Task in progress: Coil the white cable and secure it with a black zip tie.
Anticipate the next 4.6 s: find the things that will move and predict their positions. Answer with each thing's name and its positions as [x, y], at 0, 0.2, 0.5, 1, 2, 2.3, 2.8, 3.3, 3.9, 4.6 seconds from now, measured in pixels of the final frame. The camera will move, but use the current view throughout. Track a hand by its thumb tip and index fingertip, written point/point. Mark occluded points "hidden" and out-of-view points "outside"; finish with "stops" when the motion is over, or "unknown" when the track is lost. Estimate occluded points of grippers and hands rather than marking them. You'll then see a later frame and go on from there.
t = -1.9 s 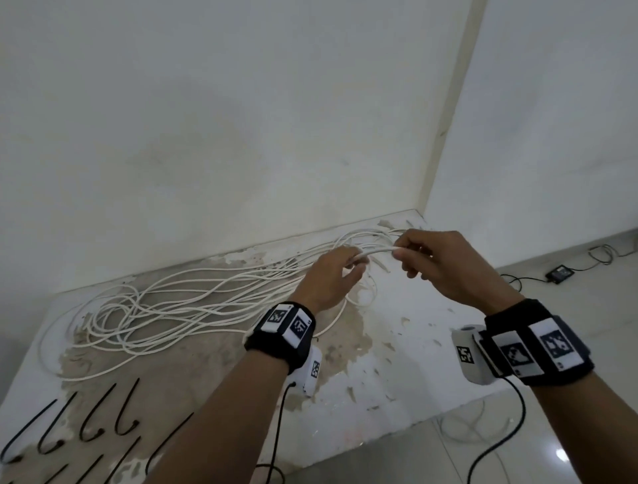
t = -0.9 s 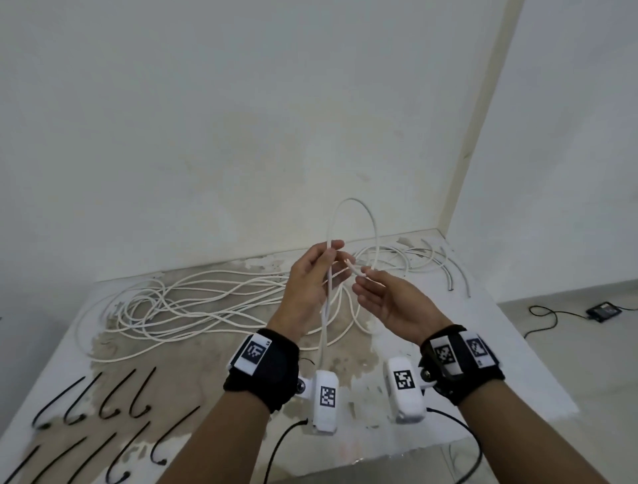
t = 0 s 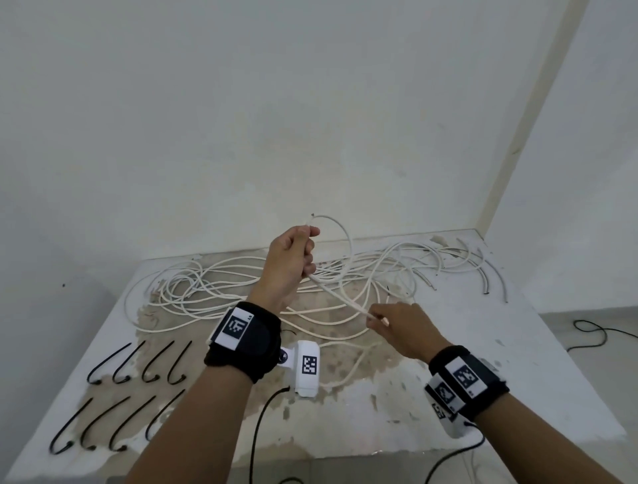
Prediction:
white cable: [337, 295] [341, 285] [334, 277] [300, 253] [279, 248] [293, 249] [318, 242] [315, 231] [300, 239] [306, 274]
left hand: [304, 228]/[317, 234] [283, 220]/[296, 224] [271, 207]/[283, 212] [254, 168]/[263, 174] [256, 177]/[266, 187] [238, 173]/[249, 181] [267, 208]/[276, 217] [275, 219]/[286, 225] [276, 213]/[289, 213] [251, 199]/[260, 206]
right hand: [369, 320]/[375, 328] [381, 301]/[384, 301] [383, 302]/[365, 290] [349, 288]/[338, 275] [331, 286]/[325, 251] [336, 281]/[345, 291] [359, 247]/[372, 261] [339, 256]/[343, 245] [305, 303]/[287, 285] [378, 280]/[371, 272]

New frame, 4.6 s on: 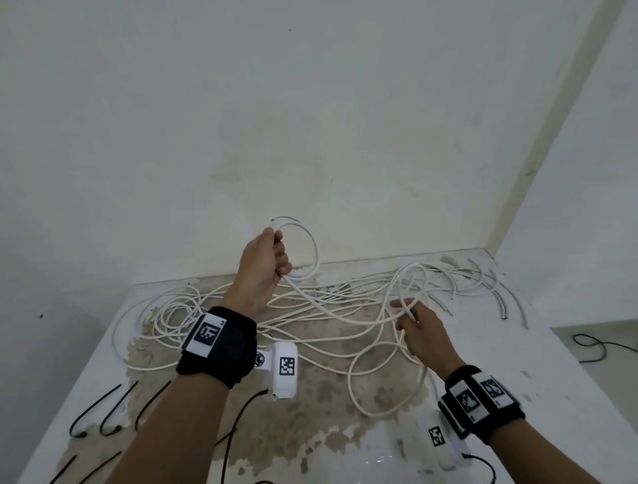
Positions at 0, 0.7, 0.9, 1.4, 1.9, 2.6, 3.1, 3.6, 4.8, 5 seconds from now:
white cable: [329, 311] [343, 273] [340, 291] [318, 249] [267, 278] [337, 286] [345, 288] [350, 302] [349, 302] [343, 295]
left hand: [269, 229]/[280, 238] [294, 243]/[310, 256] [258, 239]/[275, 253] [295, 202]/[312, 216] [222, 218]/[238, 221] [328, 253]/[349, 261] [324, 261]/[333, 265] [337, 257]/[356, 279] [340, 270]/[351, 284] [336, 261]/[355, 270]
right hand: [404, 314]/[396, 305] [368, 290]/[378, 293] [422, 276]/[429, 273] [331, 318]/[322, 305] [402, 336]/[433, 355] [354, 279]/[338, 273] [366, 293]/[362, 308] [373, 301]/[364, 296] [379, 274]/[362, 267] [364, 296]/[352, 288]

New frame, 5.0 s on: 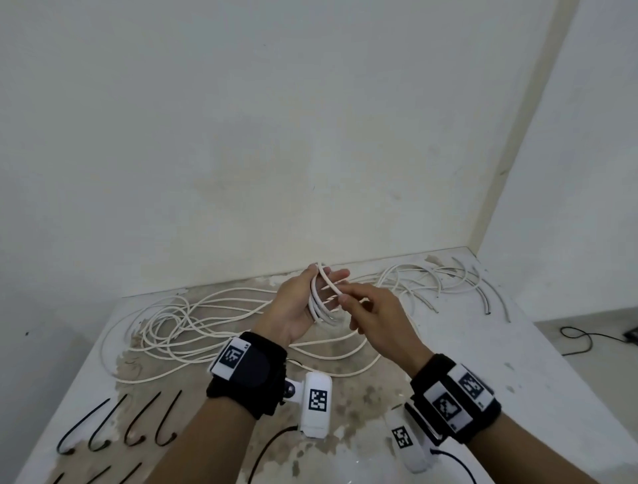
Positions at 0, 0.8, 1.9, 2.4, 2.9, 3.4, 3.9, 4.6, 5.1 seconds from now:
white cable: [324, 296] [305, 306] [341, 326] [338, 320] [352, 326] [354, 313] [352, 317] [349, 326] [336, 316]
left hand: [317, 264]/[335, 271] [297, 264]/[293, 284] [332, 283]/[328, 304] [341, 284]/[346, 304] [361, 309]/[358, 310] [341, 263]/[350, 290] [345, 268]/[343, 277] [338, 274]/[351, 278] [318, 263]/[322, 286]
right hand: [343, 296]/[333, 289] [411, 343]/[411, 352] [395, 272]/[383, 263] [376, 285]/[361, 295] [364, 289]/[344, 286] [377, 272]/[363, 271] [366, 281]/[359, 275] [363, 289]/[351, 273] [344, 293]/[341, 283]

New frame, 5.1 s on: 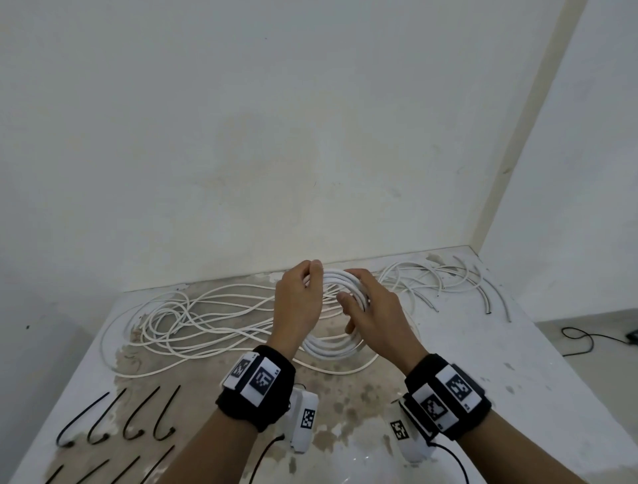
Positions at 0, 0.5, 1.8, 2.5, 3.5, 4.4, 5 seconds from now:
white cable: [334, 314] [334, 315] [303, 366] [313, 381] [335, 332] [357, 308] [361, 307]
black zip tie: hidden [189, 461] [189, 461] [199, 453] [312, 389] [347, 348] [333, 340]
left hand: [317, 261]/[320, 283] [307, 271]/[320, 278] [163, 468]/[162, 476] outside [312, 349]/[319, 353] [337, 330]/[342, 321] [342, 329]/[350, 320]
right hand: [343, 291]/[339, 281] [349, 298]/[351, 310] [306, 328]/[308, 355] [318, 338]/[320, 369] [342, 329]/[332, 353] [346, 317]/[343, 338] [348, 322]/[337, 305]

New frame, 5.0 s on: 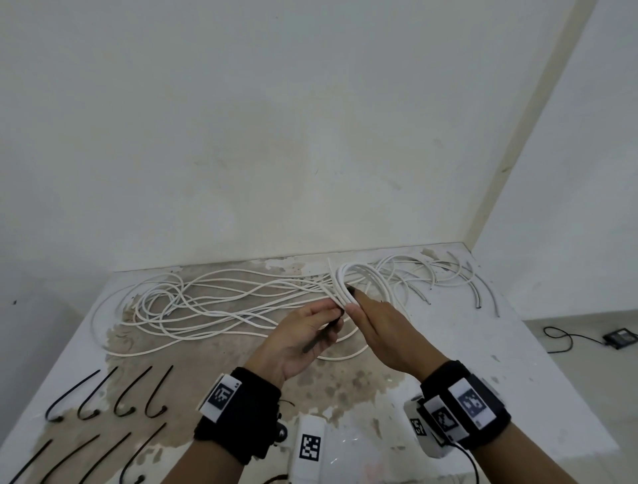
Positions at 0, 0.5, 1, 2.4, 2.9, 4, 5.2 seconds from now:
white cable: [361, 291] [362, 292] [363, 292] [354, 303] [352, 305] [359, 308] [369, 326]
black zip tie: [331, 323] [347, 287] [356, 281] [348, 295] [346, 297] [354, 298] [361, 312]
left hand: [341, 313]/[349, 304] [345, 291]/[360, 286] [346, 288]/[354, 303] [343, 287]/[345, 301] [343, 292]/[344, 305] [351, 290]/[353, 303] [372, 290]/[370, 296]
right hand: [347, 306]/[337, 289] [361, 281]/[348, 287] [359, 284]/[352, 285] [356, 285]/[343, 293] [354, 287]/[343, 299] [362, 288]/[356, 306] [370, 311]/[353, 306]

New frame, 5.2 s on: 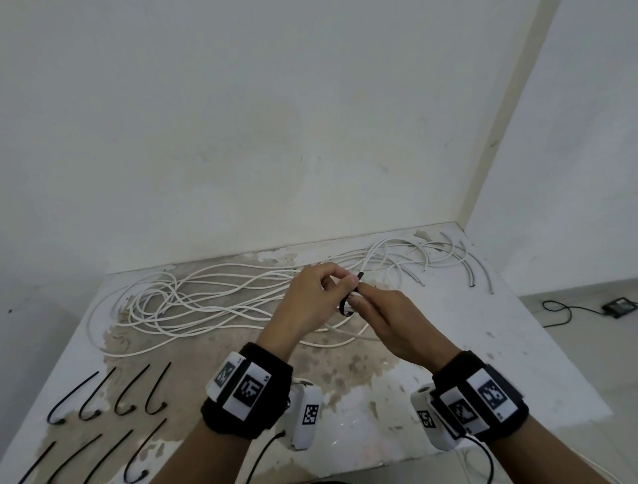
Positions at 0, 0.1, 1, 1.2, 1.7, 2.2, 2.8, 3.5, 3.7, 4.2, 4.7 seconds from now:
white cable: [354, 311] [356, 312] [359, 312] [358, 314] [355, 321] [360, 318] [362, 326] [376, 338] [374, 322] [363, 293] [386, 332]
black zip tie: [346, 297] [345, 296] [363, 269] [360, 267] [368, 262] [369, 252] [372, 257] [375, 265] [363, 264] [368, 247] [395, 267]
left hand: [355, 275]/[354, 281] [356, 276]/[357, 283] [352, 256]/[351, 265] [341, 254]/[346, 273] [355, 259]/[355, 263] [363, 257]/[371, 273] [364, 263]/[366, 287] [370, 271]/[379, 296] [356, 258]/[357, 273] [351, 261]/[369, 271] [376, 271]/[386, 303]
right hand: [354, 296]/[338, 292] [354, 296]/[340, 297] [366, 261]/[352, 284] [361, 265]/[344, 276] [372, 269]/[346, 266] [375, 254]/[356, 259] [372, 253]/[363, 257] [375, 262]/[363, 268] [379, 277]/[361, 302] [388, 283]/[376, 279] [385, 273]/[386, 281]

